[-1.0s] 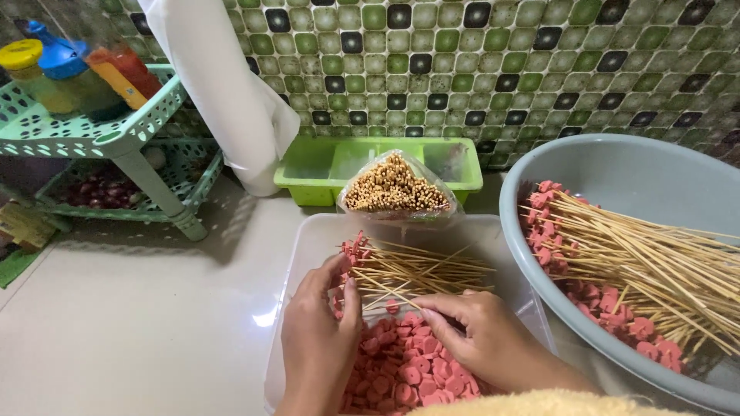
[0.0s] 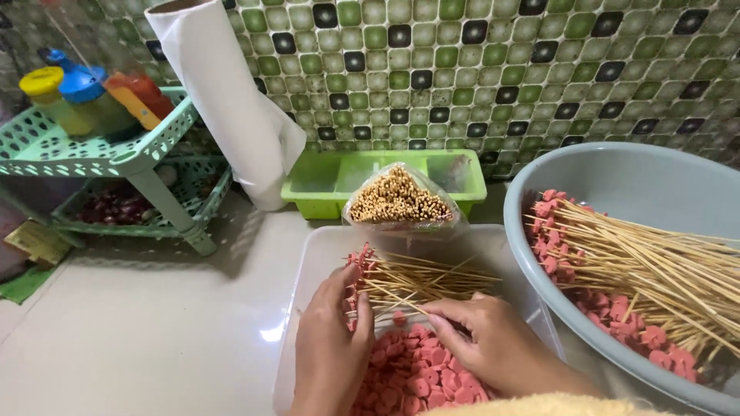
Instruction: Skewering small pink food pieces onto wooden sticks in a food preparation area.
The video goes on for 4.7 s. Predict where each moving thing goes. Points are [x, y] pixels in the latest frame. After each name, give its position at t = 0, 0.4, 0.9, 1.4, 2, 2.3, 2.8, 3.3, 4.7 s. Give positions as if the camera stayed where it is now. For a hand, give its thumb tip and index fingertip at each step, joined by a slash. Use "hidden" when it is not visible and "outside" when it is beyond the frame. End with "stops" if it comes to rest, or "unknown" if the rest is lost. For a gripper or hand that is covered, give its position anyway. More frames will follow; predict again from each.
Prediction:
wooden skewer with pink slice: [407, 305] [411, 313] [407, 314] [407, 257] hidden hidden hidden hidden hidden
bunch of skewers with pink slices: [419, 282] [419, 282] [419, 282] [419, 282] [419, 282] [419, 282] [409, 280] [410, 282] [408, 293]
left hand: [364, 297]/[358, 266] [363, 301]/[357, 273] [360, 306]/[357, 277] [372, 346]/[372, 326] [380, 347]/[375, 333] [394, 336]/[376, 325] [405, 344]/[388, 322] [394, 334]/[371, 315] [368, 351]/[378, 338]
right hand: [432, 323]/[417, 310] [431, 330]/[418, 317] [435, 335]/[417, 317] [461, 284]/[425, 259] [444, 287]/[433, 277] [471, 250]/[461, 243] [459, 324]/[422, 310] [438, 328]/[420, 327] [448, 211]/[444, 231]

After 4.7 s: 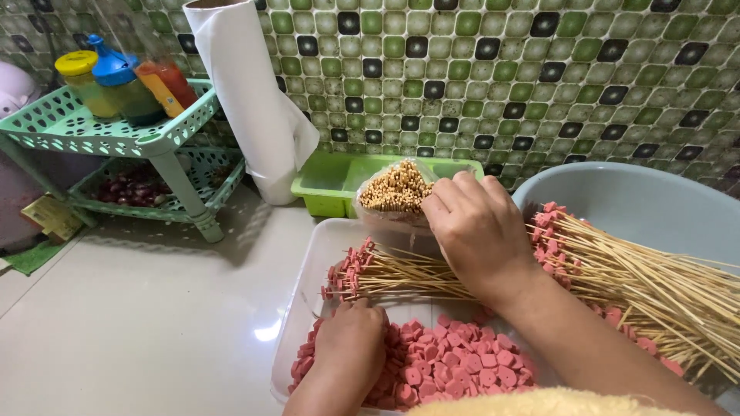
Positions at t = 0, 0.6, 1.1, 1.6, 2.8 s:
bare wooden skewer: hidden hidden [432, 212] [491, 165] [496, 291]
left hand: [365, 336]/[375, 326] [371, 325]/[370, 346] [369, 321]/[371, 340] [370, 319]/[379, 334] [428, 362]/[426, 365]
right hand: [447, 200]/[443, 218] [445, 200]/[442, 210] [456, 204]/[440, 212] [562, 104]/[565, 118] [490, 281]/[474, 271]

